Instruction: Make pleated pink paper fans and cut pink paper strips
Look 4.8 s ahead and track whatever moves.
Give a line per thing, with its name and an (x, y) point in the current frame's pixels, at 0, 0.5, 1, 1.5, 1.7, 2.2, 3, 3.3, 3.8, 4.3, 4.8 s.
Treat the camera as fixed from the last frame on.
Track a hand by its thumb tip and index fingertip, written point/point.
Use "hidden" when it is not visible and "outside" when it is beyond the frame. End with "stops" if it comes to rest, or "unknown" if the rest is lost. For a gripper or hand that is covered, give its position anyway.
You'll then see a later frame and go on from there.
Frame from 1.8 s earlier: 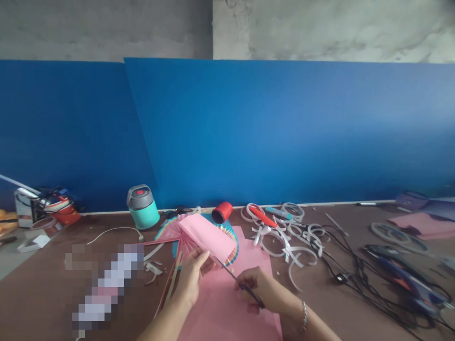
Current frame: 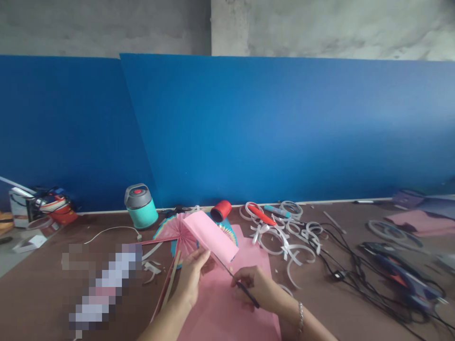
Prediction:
folded pink paper piece: (211, 236) (213, 238) (215, 239) (218, 240) (221, 239) (217, 239) (223, 237) (218, 239) (219, 239) (220, 239) (209, 234)
left hand: (211, 249)/(213, 250) (212, 250)/(214, 251) (214, 251)/(216, 252) (216, 253)/(218, 254) (218, 255)/(219, 256) (216, 254)/(214, 256) (218, 257)/(214, 260) (218, 257)/(215, 260) (221, 257)/(218, 261) (220, 257)/(218, 261) (212, 250)/(209, 255)
right hand: (234, 294)/(233, 290) (234, 295)/(233, 291) (233, 295)/(232, 290) (234, 297)/(232, 291) (233, 296)/(232, 290) (233, 295)/(232, 290) (231, 294)/(229, 287) (230, 294)/(228, 287) (231, 295)/(228, 289) (231, 294)/(230, 289) (245, 304)/(238, 298)

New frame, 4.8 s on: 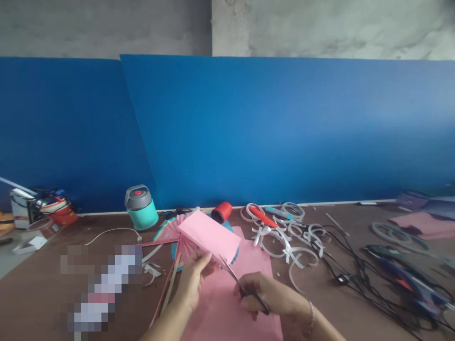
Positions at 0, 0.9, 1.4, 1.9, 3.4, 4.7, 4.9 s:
black-handled scissors: (240, 285) (246, 269) (246, 270) (240, 277) (238, 287) stops
folded pink paper piece: (210, 236) (216, 241) (215, 242) (208, 240) (222, 245) stops
left hand: (213, 253)/(210, 258) (213, 251)/(214, 255) (212, 252)/(215, 257) (204, 247)/(206, 250) (214, 253)/(216, 253) stops
right hand: (246, 309)/(239, 303) (234, 274)/(237, 269) (236, 277)/(237, 268) (237, 291)/(233, 284) (231, 300)/(229, 291) (228, 300)/(229, 295) (230, 302)/(230, 297)

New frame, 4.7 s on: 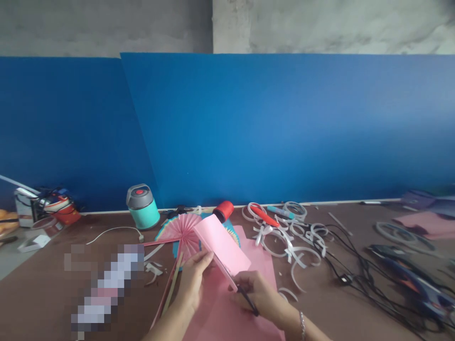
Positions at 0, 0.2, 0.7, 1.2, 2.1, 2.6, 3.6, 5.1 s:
black-handled scissors: (238, 287) (239, 288) (239, 288) (238, 288) (248, 267) (240, 275) (241, 292) (237, 290)
folded pink paper piece: (223, 246) (224, 246) (225, 245) (225, 246) (214, 244) (221, 247) (225, 253) (231, 249)
left hand: (215, 253)/(217, 252) (216, 254)/(218, 253) (217, 255)/(219, 253) (219, 255)/(219, 255) (207, 249)/(205, 250) (211, 250)/(211, 253) (209, 250)/(205, 251) (215, 254)/(213, 255)
right hand: (229, 299)/(230, 293) (231, 301)/(231, 296) (232, 302)/(230, 295) (231, 301)/(230, 294) (247, 286)/(244, 280) (240, 292)/(234, 280) (246, 314)/(240, 305) (244, 315)/(231, 304)

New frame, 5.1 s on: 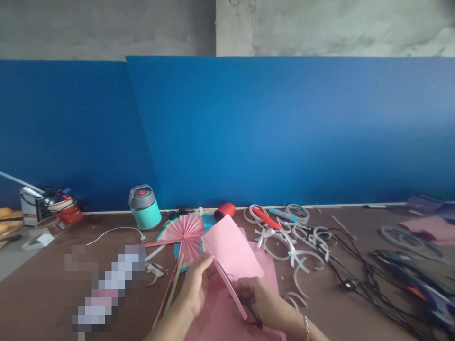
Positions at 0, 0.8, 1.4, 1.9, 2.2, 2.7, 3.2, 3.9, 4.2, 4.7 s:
right hand: (246, 320)/(232, 308) (244, 319)/(238, 306) (234, 313)/(225, 303) (234, 309)/(225, 301) (232, 307)/(225, 301) (232, 307)/(228, 301) (233, 308)/(228, 303) (233, 308)/(229, 305) (231, 307)/(227, 302) (236, 307)/(229, 306)

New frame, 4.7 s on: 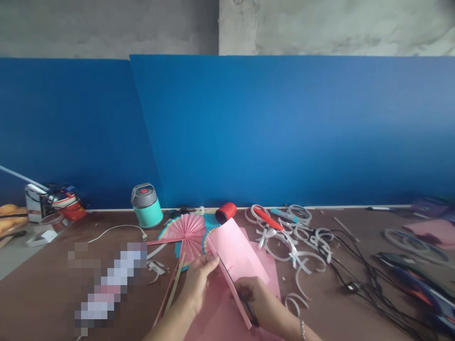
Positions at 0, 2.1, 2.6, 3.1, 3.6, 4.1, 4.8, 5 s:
left hand: (220, 258)/(221, 262) (213, 252)/(209, 257) (218, 256)/(216, 259) unknown
right hand: (237, 307)/(229, 305) (240, 318)/(248, 319) (239, 309)/(242, 311) (237, 295)/(237, 306) (235, 315)/(232, 309) (232, 309)/(226, 301) (230, 307)/(233, 304) (232, 307)/(234, 305)

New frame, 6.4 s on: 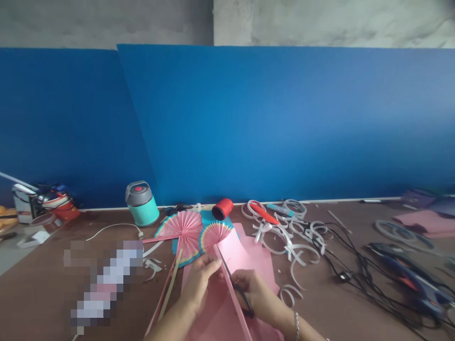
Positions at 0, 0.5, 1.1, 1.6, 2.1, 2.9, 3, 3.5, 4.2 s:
black-handled scissors: (236, 286) (235, 283) (250, 262) (254, 253) (248, 250) (251, 249) stops
narrow pink paper strip: hidden (232, 292) (230, 292) (230, 287) (229, 282) (232, 278) (233, 270) (223, 265) (235, 274)
left hand: (223, 260)/(220, 267) (224, 263)/(221, 269) (217, 256)/(212, 263) (217, 254)/(213, 260) (216, 253)/(213, 261) (194, 239)/(195, 243) (194, 237)/(195, 241) (214, 249)/(210, 269) (202, 242)/(195, 239)
right hand: (227, 301)/(229, 297) (228, 297)/(229, 294) (246, 265)/(250, 256) (261, 258)/(259, 257) (249, 256)/(246, 259) (235, 281)/(242, 292) (234, 275)/(240, 287) (236, 275)/(239, 285) (232, 279)/(236, 289)

